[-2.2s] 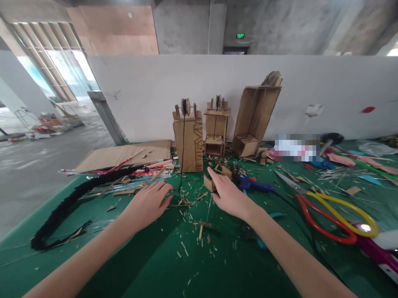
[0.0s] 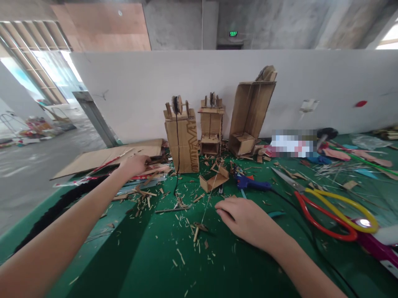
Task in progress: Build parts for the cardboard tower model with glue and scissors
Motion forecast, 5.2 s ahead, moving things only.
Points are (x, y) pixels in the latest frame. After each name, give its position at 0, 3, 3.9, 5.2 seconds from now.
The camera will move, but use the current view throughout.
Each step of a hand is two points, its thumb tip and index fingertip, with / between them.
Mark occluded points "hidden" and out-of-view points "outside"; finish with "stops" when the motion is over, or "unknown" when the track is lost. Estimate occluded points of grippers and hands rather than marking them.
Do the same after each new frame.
scissors with red and yellow handles: (314, 203) (309, 168) (219, 199) (215, 198)
small brown cardboard piece: hidden (129, 188) (160, 150) (182, 159)
right hand: (222, 209)/(217, 215) (297, 188)/(301, 179) (204, 215)/(201, 214) (207, 209)/(208, 208)

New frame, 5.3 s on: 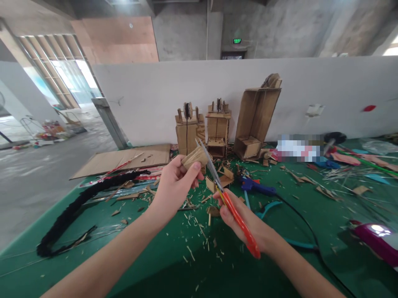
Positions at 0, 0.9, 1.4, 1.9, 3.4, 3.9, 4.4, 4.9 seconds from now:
left hand: (202, 163)/(197, 170) (202, 170)/(197, 176) (202, 166)/(199, 174) (199, 162)/(197, 164) (201, 165)/(198, 171) (205, 169)/(202, 174) (198, 164)/(195, 171) (202, 167)/(198, 179)
right hand: (217, 207)/(219, 209) (217, 206)/(223, 216) (217, 203)/(229, 216) (216, 208)/(216, 207) (215, 215)/(211, 206) (213, 214)/(214, 214) (214, 209)/(215, 213) (214, 216)/(211, 210)

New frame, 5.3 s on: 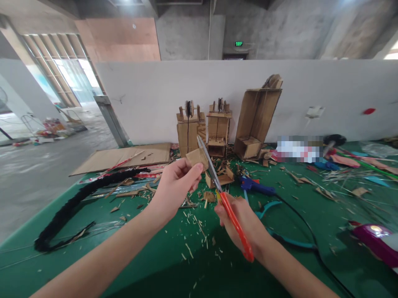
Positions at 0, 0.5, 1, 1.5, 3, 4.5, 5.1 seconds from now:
small brown cardboard piece: (197, 160) (188, 153) (199, 161) (194, 158) (192, 154) (198, 160) (193, 157)
left hand: (203, 163)/(197, 177) (197, 157)/(196, 161) (204, 167)/(201, 172) (200, 163)/(196, 170) (198, 159)/(194, 165) (205, 164)/(201, 171) (199, 161)/(193, 167)
right hand: (213, 204)/(221, 215) (214, 208)/(216, 207) (213, 208)/(214, 209) (214, 204)/(219, 214) (213, 210)/(216, 207) (213, 208)/(218, 209) (214, 206)/(217, 211)

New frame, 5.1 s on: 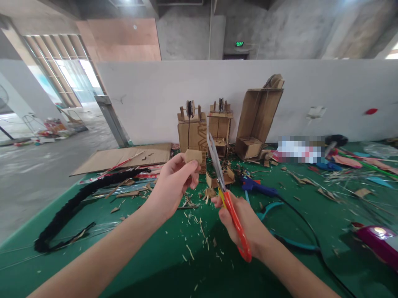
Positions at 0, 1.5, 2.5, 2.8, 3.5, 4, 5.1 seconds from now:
left hand: (201, 161)/(195, 167) (205, 164)/(199, 179) (204, 165)/(203, 171) (205, 165)/(204, 174) (198, 161)/(194, 167) (203, 163)/(200, 171) (200, 163)/(193, 168)

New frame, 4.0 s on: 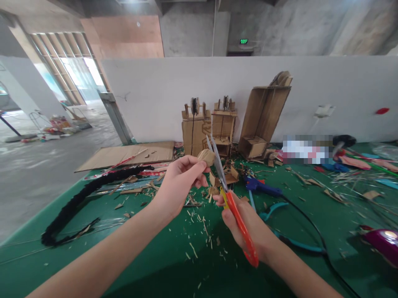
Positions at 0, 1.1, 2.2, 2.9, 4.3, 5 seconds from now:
left hand: (208, 161)/(205, 169) (205, 161)/(198, 166) (209, 162)/(208, 176) (208, 160)/(205, 175) stops

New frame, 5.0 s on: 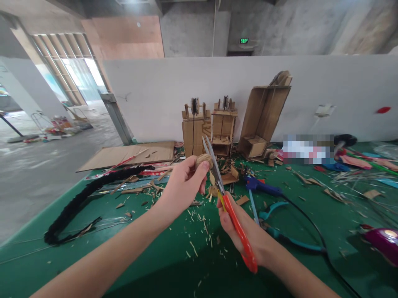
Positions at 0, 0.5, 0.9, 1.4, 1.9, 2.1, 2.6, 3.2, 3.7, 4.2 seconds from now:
left hand: (210, 162)/(205, 176) (209, 160)/(205, 175) (208, 163)/(200, 177) (210, 161)/(203, 176) (209, 162)/(204, 176) (208, 163)/(200, 177) (208, 161)/(200, 176) (207, 159)/(205, 164) (209, 163)/(206, 172) (209, 165)/(207, 172)

